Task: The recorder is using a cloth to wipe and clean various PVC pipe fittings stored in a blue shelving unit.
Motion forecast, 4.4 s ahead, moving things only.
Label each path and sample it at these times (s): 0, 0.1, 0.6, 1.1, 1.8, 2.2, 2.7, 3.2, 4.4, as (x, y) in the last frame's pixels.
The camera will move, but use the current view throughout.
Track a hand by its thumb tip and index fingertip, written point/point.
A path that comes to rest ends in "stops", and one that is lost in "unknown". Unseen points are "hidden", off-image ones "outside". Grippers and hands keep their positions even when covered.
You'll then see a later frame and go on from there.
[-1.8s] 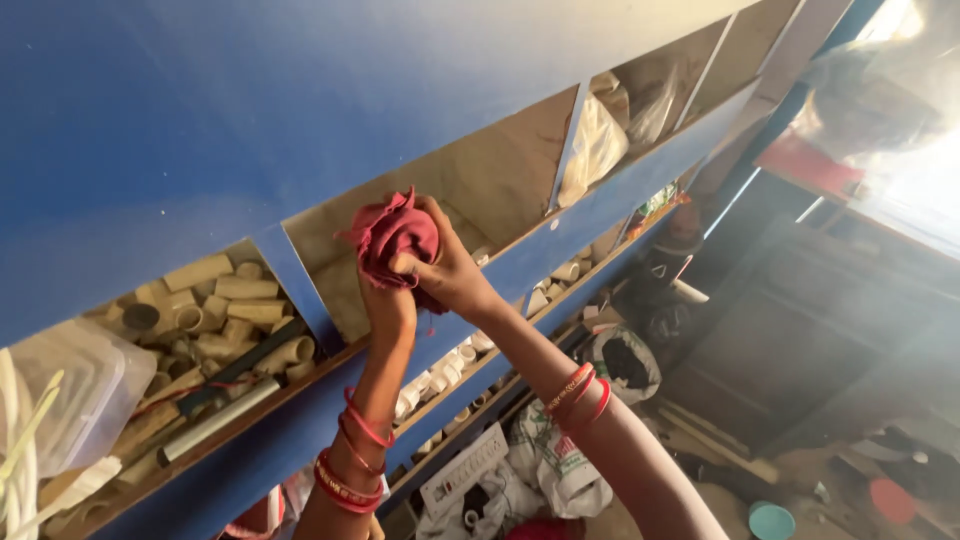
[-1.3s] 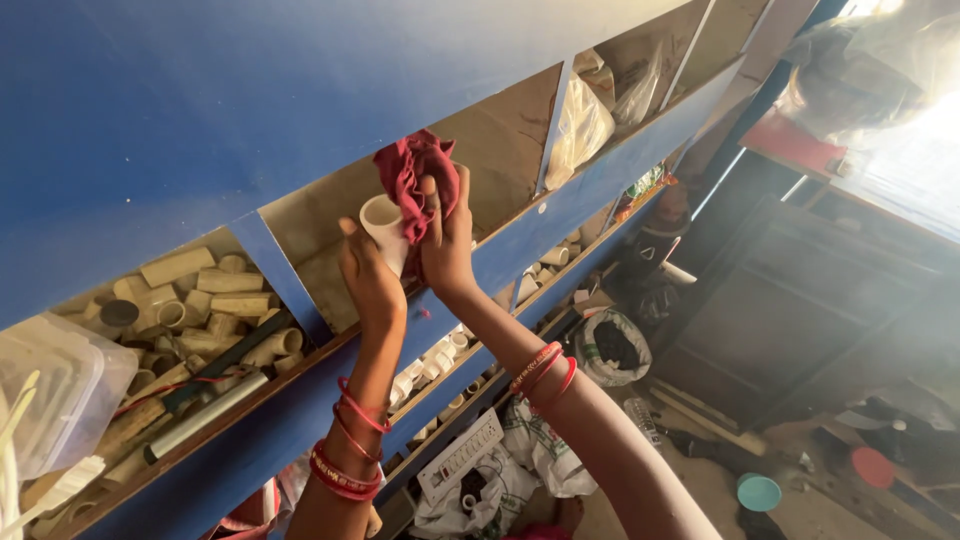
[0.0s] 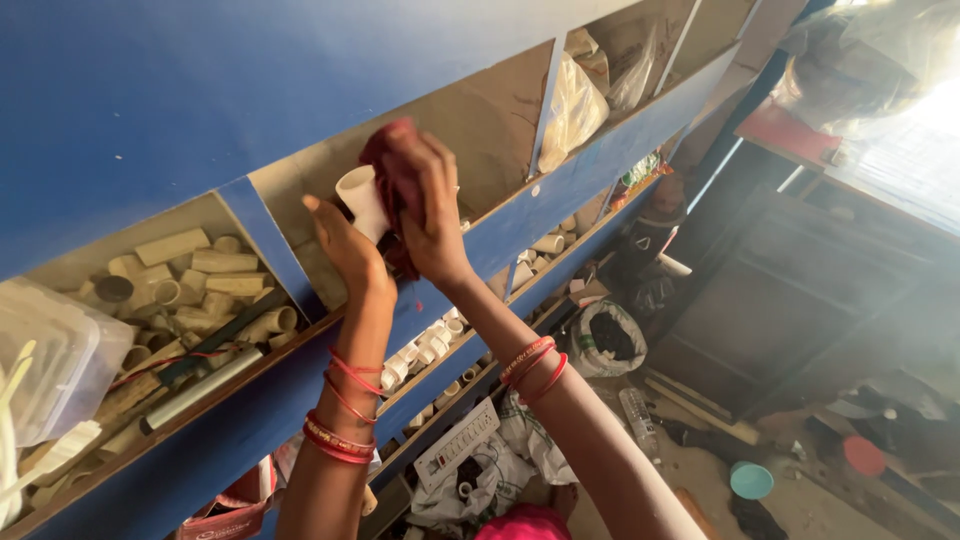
maroon cloth: (393, 168) (392, 193) (428, 232) (416, 171) (345, 164) (397, 236) (358, 191) (404, 250) (382, 166)
white PVC elbow fitting: (363, 202) (361, 204) (400, 218) (390, 182) (322, 181) (373, 204) (376, 208) (378, 211) (345, 196)
left hand: (304, 202)/(331, 185) (306, 205)/(343, 191) (333, 191)/(380, 208) (366, 183)/(360, 190) (301, 181)/(341, 149) (349, 178)/(365, 169) (311, 176)/(358, 157) (358, 175)/(368, 177) (326, 180)/(363, 161)
right hand: (407, 202)/(413, 131) (393, 208)/(390, 142) (421, 165)/(397, 168) (383, 170)/(395, 157) (346, 213)/(326, 163) (381, 174)/(382, 159) (340, 219)/(337, 160) (385, 160)/(378, 152) (367, 164)/(389, 150)

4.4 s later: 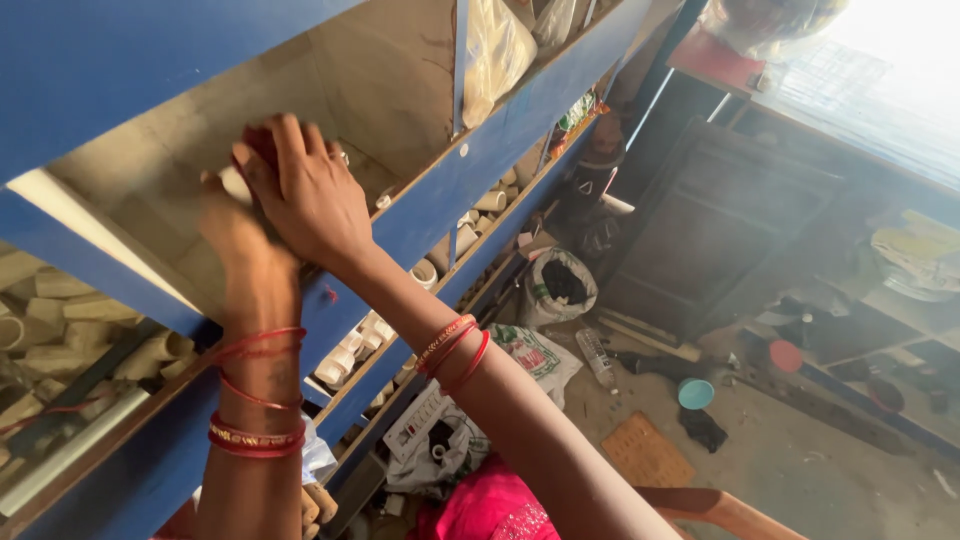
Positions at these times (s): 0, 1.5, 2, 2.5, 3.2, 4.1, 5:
maroon cloth: (262, 145) (303, 146) (280, 152) (309, 209) (305, 137) (315, 166) (315, 196)
white PVC elbow fitting: (235, 185) (254, 167) (250, 179) (234, 165) (242, 168) (244, 161) (235, 165)
left hand: (206, 167)/(250, 139) (236, 135)/(221, 141) (232, 153)/(222, 157) (251, 138)/(217, 141) (189, 142)/(238, 146) (206, 141)/(209, 152) (253, 135)/(217, 149)
right hand: (240, 145)/(270, 123) (309, 126)/(316, 110) (261, 158)/(264, 137) (271, 135)/(271, 133) (314, 152)/(317, 99) (293, 162)/(290, 133) (287, 203)/(299, 153)

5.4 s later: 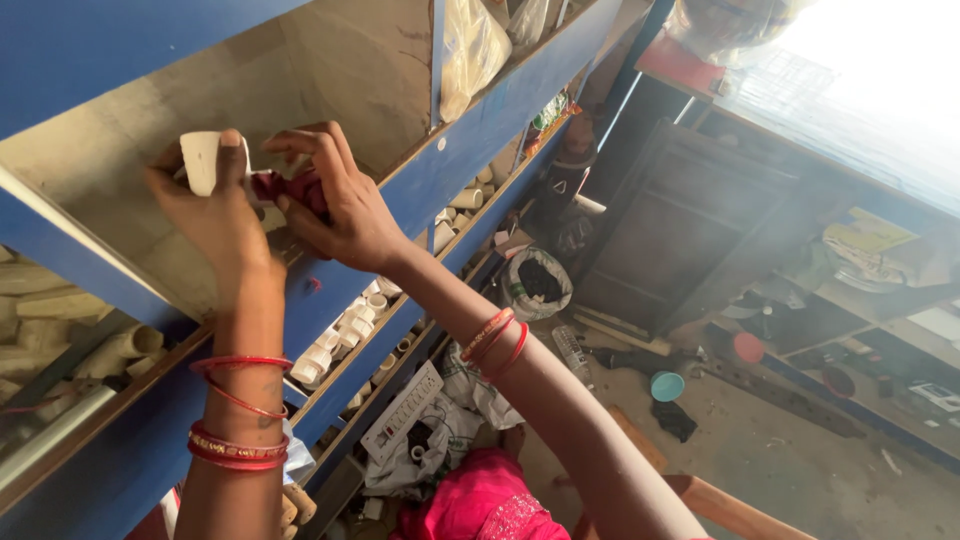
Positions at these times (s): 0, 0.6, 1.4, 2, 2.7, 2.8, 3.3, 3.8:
maroon cloth: (300, 191) (314, 212) (327, 212) (320, 204) (321, 166) (318, 180) (272, 186) (345, 237)
white PVC elbow fitting: (214, 162) (220, 169) (228, 163) (226, 166) (260, 172) (260, 171) (264, 175) (220, 172)
left hand: (232, 136)/(193, 145) (247, 137)/(184, 143) (246, 129)/(198, 142) (239, 136)/(186, 141) (233, 148)/(246, 156) (235, 147)/(250, 156) (211, 145)/(278, 181) (187, 153)/(210, 148)
right hand: (286, 200)/(280, 132) (286, 195)/(282, 165) (287, 173)/(293, 171) (300, 187)/(290, 163) (305, 179)/(310, 139) (310, 190)/(313, 158) (291, 212)/(274, 197) (306, 182)/(305, 198)

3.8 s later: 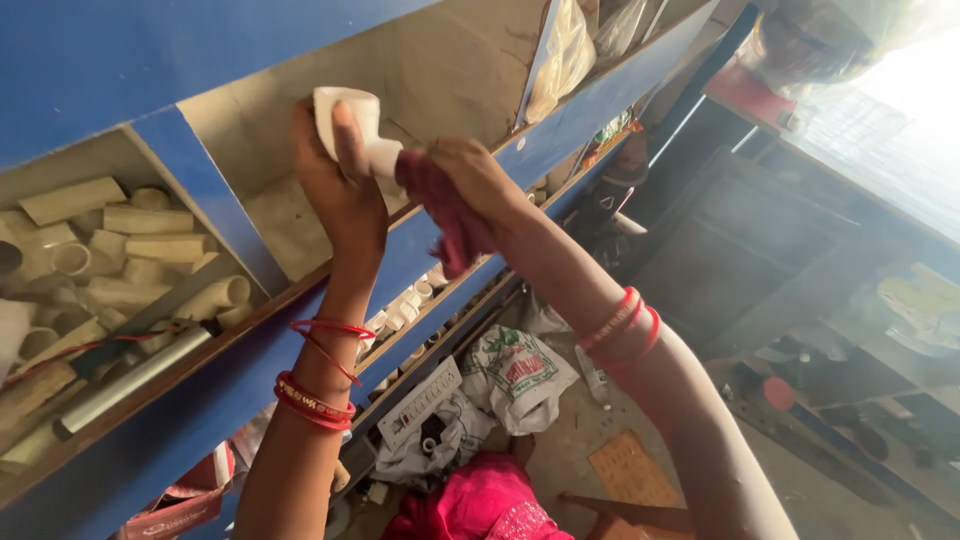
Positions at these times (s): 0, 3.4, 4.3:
maroon cloth: (446, 210) hidden (399, 91)
white PVC elbow fitting: hidden (449, 104) (414, 148)
left hand: (338, 108)/(346, 107) (467, 116)/(430, 99) (371, 148)/(366, 123)

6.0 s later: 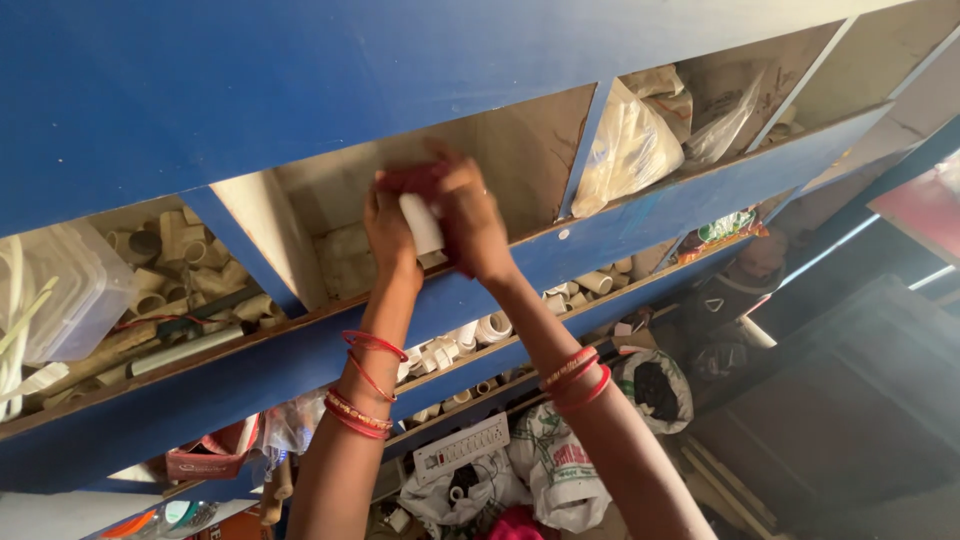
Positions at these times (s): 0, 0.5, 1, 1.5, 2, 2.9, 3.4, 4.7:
maroon cloth: (423, 181) (450, 191) (458, 203) (461, 193) (482, 217) (508, 190) (450, 232) (488, 242)
white PVC elbow fitting: (422, 224) (441, 230) (446, 229) (440, 221) (427, 211) (396, 196) (405, 189) (422, 194)
left hand: (377, 177)/(394, 172) (404, 187)/(403, 182) (433, 185)/(427, 192) (415, 175)/(436, 208) (384, 172)/(420, 196) (342, 170)/(402, 182) (370, 174)/(405, 184) (426, 188)/(402, 179)
right hand: (490, 168)/(472, 166) (462, 185)/(461, 184) (474, 182)/(463, 193) (459, 196)/(467, 190) (487, 194)/(486, 176) (512, 179)/(503, 173) (452, 230)/(439, 214) (463, 210)/(486, 178)

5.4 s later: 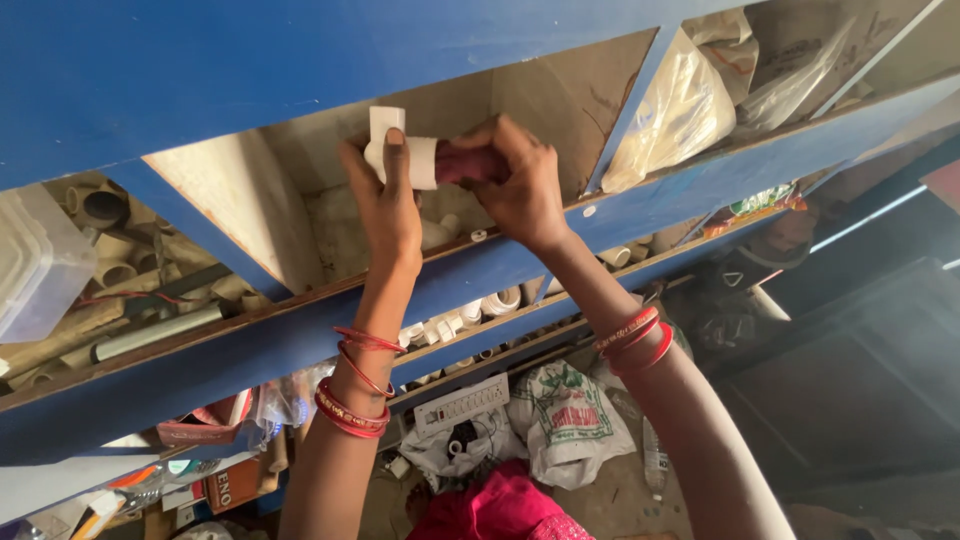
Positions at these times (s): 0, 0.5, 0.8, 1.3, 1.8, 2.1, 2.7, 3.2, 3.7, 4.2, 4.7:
maroon cloth: (470, 162) (494, 125) (429, 155) (437, 173) (436, 174) (434, 180) (430, 184) (472, 128) (496, 116) (492, 104) (483, 110)
white PVC elbow fitting: (399, 152) (458, 181) (483, 376) (441, 319) (464, 316) hidden hidden hidden hidden hidden hidden
off-white PVC elbow fitting: hidden hidden (433, 229) (433, 229) (433, 229) (433, 229) (433, 229) (433, 229) (433, 229) (408, 235) (391, 238)
left hand: (386, 135)/(381, 143) (453, 210)/(415, 181) (486, 387)/(464, 373) (438, 309)/(415, 302) (485, 318)/(460, 295) (492, 334)/(497, 304) (496, 292)/(496, 279) (492, 285)/(487, 288) (486, 329)/(480, 316) (468, 203)/(467, 190) (384, 238)/(389, 234)
right hand: (452, 175)/(456, 144) (511, 115)/(503, 114) (440, 162)/(457, 114) (441, 181)/(454, 150) (441, 183)/(453, 153) (439, 188)/(451, 157) (435, 193)/(446, 161) (469, 143)/(490, 110) (504, 130)/(526, 103) (505, 123)/(532, 95) (494, 124)/(516, 104)

